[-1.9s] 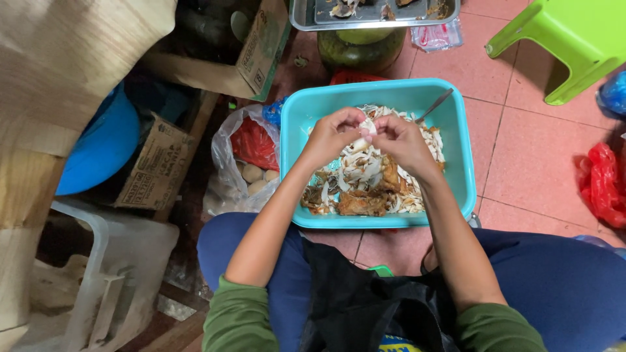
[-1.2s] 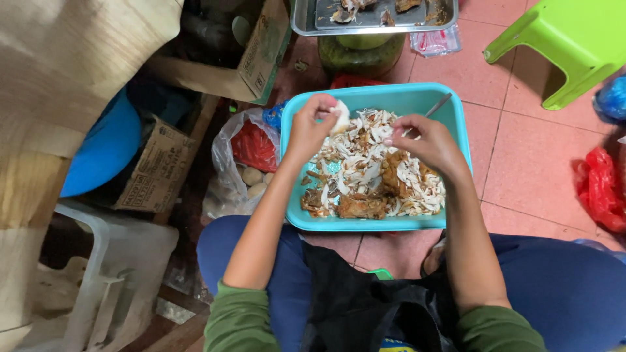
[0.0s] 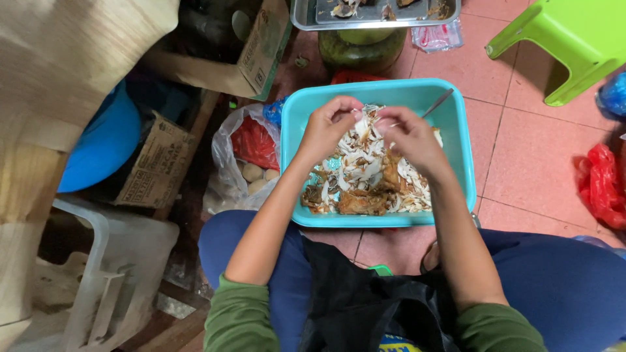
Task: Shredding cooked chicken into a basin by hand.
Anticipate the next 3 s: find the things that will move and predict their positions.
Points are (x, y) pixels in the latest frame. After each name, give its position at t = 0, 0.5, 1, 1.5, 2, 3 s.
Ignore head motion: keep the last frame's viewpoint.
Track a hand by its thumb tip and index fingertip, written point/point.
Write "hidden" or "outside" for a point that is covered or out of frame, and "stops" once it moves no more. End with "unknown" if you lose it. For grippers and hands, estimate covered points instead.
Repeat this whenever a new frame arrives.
small white chicken chunk: (361, 122) (373, 127) hidden hidden hidden hidden
small white chicken morsel: hidden hidden hidden (356, 154) (359, 127) hidden
left hand: (361, 117)/(360, 106) (372, 128)/(371, 125) (342, 125)/(338, 107) (339, 126)/(337, 114) (355, 135)/(355, 128) (334, 126)/(328, 104)
right hand: (381, 129)/(382, 116) (373, 133)/(376, 130) (365, 168)/(363, 166) (356, 159)/(354, 156) (360, 138)/(360, 131) (381, 140)/(378, 128)

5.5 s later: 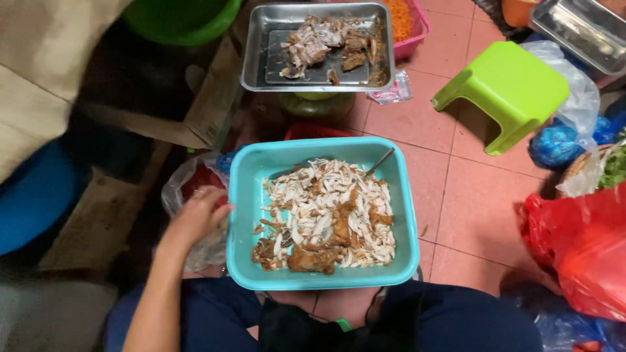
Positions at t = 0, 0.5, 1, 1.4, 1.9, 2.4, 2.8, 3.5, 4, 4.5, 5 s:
red plastic bag with food: hidden (449, 1) (333, 6) stops
green plastic basin: (182, 20) (182, 20) (182, 20) (182, 20) (182, 20) (182, 20) (182, 20) (182, 20) (182, 20) (183, 20) outside
large bone-in chicken piece with brown skin: (340, 225) (340, 225) (340, 225) (340, 225) (340, 233) (326, 230) (285, 217) (249, 253) stops
curved white chicken chunk: hidden hidden hidden hidden hidden hidden (301, 210) (353, 188) (365, 185) (363, 192) (366, 203)
left hand: (230, 210)/(226, 194) (243, 223)/(239, 204) (252, 215)/(248, 196) (277, 214)/(274, 191) (273, 201)/(272, 184) (285, 210)/(285, 194) (287, 222)/(284, 205) (259, 192)/(252, 178) (173, 100)/(182, 99) (161, 61)/(168, 61) (208, 33)/(202, 35)

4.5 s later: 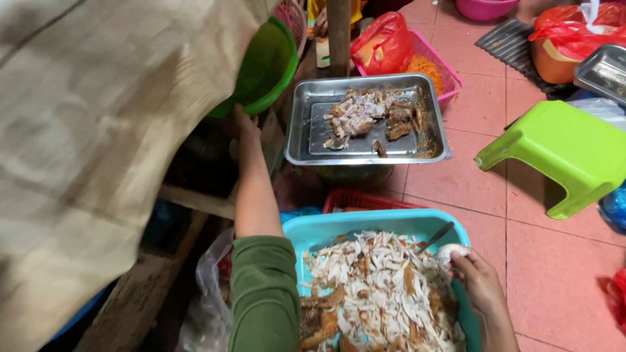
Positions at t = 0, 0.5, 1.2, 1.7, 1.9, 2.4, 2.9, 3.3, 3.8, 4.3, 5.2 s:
green plastic basin: (260, 68) (298, 49) hidden hidden hidden hidden hidden hidden hidden hidden hidden
large bone-in chicken piece with brown skin: (322, 318) (322, 318) (322, 318) (322, 318) (322, 318) (322, 318) (322, 318) (332, 314) outside outside (357, 324)
curved white chicken chunk: (451, 254) (457, 268) (366, 273) (380, 283) (360, 278) hidden hidden hidden hidden hidden hidden
left hand: (236, 106)/(241, 104) (289, 84)/(279, 83) (359, 285)/(362, 268) (380, 295)/(378, 285) (367, 284)/(359, 280) (350, 276)/(344, 238) (344, 266)/(337, 245) (335, 264)/(329, 246) (335, 294)/(342, 272) (353, 308)/(354, 292) (321, 264)/(329, 250)
right hand: (458, 258)/(450, 253) (460, 270)/(452, 264) (368, 282)/(370, 273) (410, 288)/(409, 279) (404, 284)/(405, 273) outside/(366, 330) (361, 299)/(357, 292) (350, 288)/(358, 276) (383, 311)/(389, 320) (396, 309)/(395, 315) (387, 314)/(388, 312)

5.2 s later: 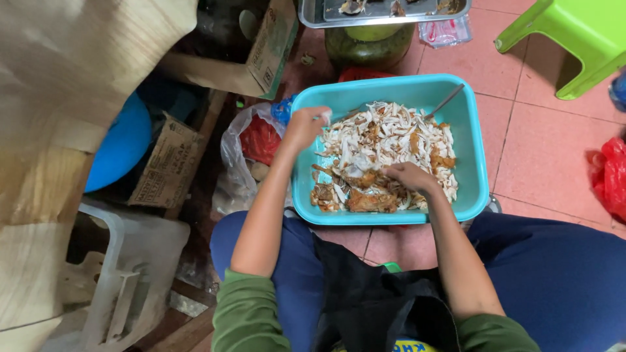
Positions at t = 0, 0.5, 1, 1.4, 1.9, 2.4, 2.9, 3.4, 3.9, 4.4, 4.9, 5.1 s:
large bone-in chicken piece with brown skin: (358, 172) (361, 155) (360, 146) (366, 177) (376, 176) stops
white chicken strip with a bit of skin: hidden (340, 131) (330, 105) (293, 89) (379, 136) (383, 141) (374, 138) (372, 129) (382, 133) (383, 134) (389, 136) (398, 131)
left hand: (324, 121)/(331, 108) (344, 140)/(340, 129) (334, 112)/(328, 100) (299, 93)/(294, 87) (371, 147)/(372, 139) (379, 148)/(379, 142) (371, 142)/(366, 135) (373, 135)/(373, 125) (380, 140)/(376, 130) (367, 131)/(367, 125) (381, 145)/(384, 132) (388, 140)/(392, 128)
right hand: (384, 171)/(385, 174) (396, 160)/(394, 160) (395, 155)/(392, 162) (392, 177)/(395, 183) (380, 143)/(381, 132) (387, 141)/(386, 136) (381, 146)/(380, 128) (418, 132)/(419, 125) (378, 147)/(382, 134) (385, 139)/(386, 128) (392, 138)/(393, 129) (402, 133)/(403, 125)

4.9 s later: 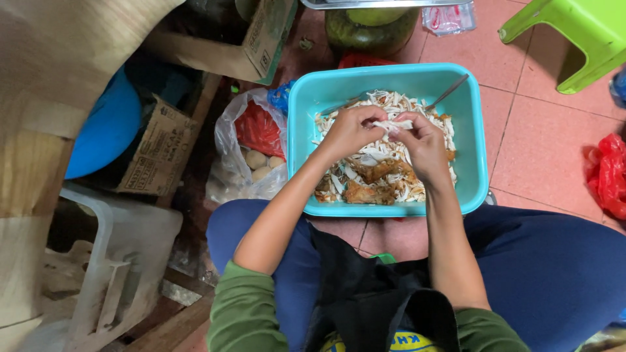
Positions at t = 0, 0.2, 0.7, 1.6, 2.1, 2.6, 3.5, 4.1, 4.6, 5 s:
large bone-in chicken piece with brown skin: (377, 168) (377, 168) (377, 168) (372, 166) (364, 125) (365, 133) (366, 138) (360, 137) (369, 142) (358, 132)
white chicken strip with a bit of skin: (392, 126) (401, 122) (363, 94) hidden hidden hidden hidden hidden hidden hidden
left hand: (384, 136)/(387, 122) (391, 131)/(396, 118) (365, 101)/(362, 86) (352, 124)/(350, 113) (367, 141)/(356, 131) (360, 136)/(357, 136) (356, 145)/(350, 144) (350, 144)/(345, 143) (354, 150)/(354, 148) (347, 142)/(343, 140)
right hand: (395, 128)/(396, 119) (406, 123)/(406, 115) (443, 127)/(449, 119) (379, 154)/(381, 150) (386, 132)/(382, 125) (407, 124)/(406, 129) (378, 138)/(380, 126) (411, 123)/(408, 116) (390, 117)/(386, 113) (387, 129)/(381, 123)

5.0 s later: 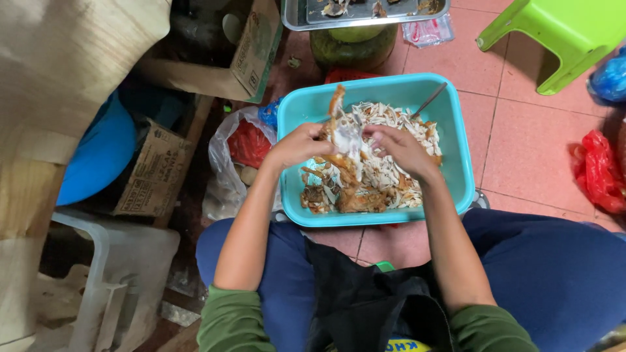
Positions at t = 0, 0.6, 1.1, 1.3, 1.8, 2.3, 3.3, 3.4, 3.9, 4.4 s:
large bone-in chicken piece with brown skin: (344, 140) (338, 142) (335, 135) (331, 121) (335, 120) (347, 129) (347, 147) stops
left hand: (335, 150)/(331, 148) (328, 149)/(328, 146) (327, 141)/(326, 140) (327, 132)/(325, 131) (334, 131)/(330, 131) (346, 147)/(340, 147) (339, 163)/(335, 160) (339, 162)/(336, 158) (334, 158)/(334, 151) (340, 158)/(339, 152)
right hand: (374, 135)/(368, 130) (383, 132)/(383, 127) (381, 137)/(384, 132) (385, 130)/(389, 126) (362, 142)/(370, 123) (363, 140)/(363, 135) (367, 140)/(364, 128) (377, 131)/(373, 125) (358, 148)/(357, 132) (371, 131)/(372, 124)

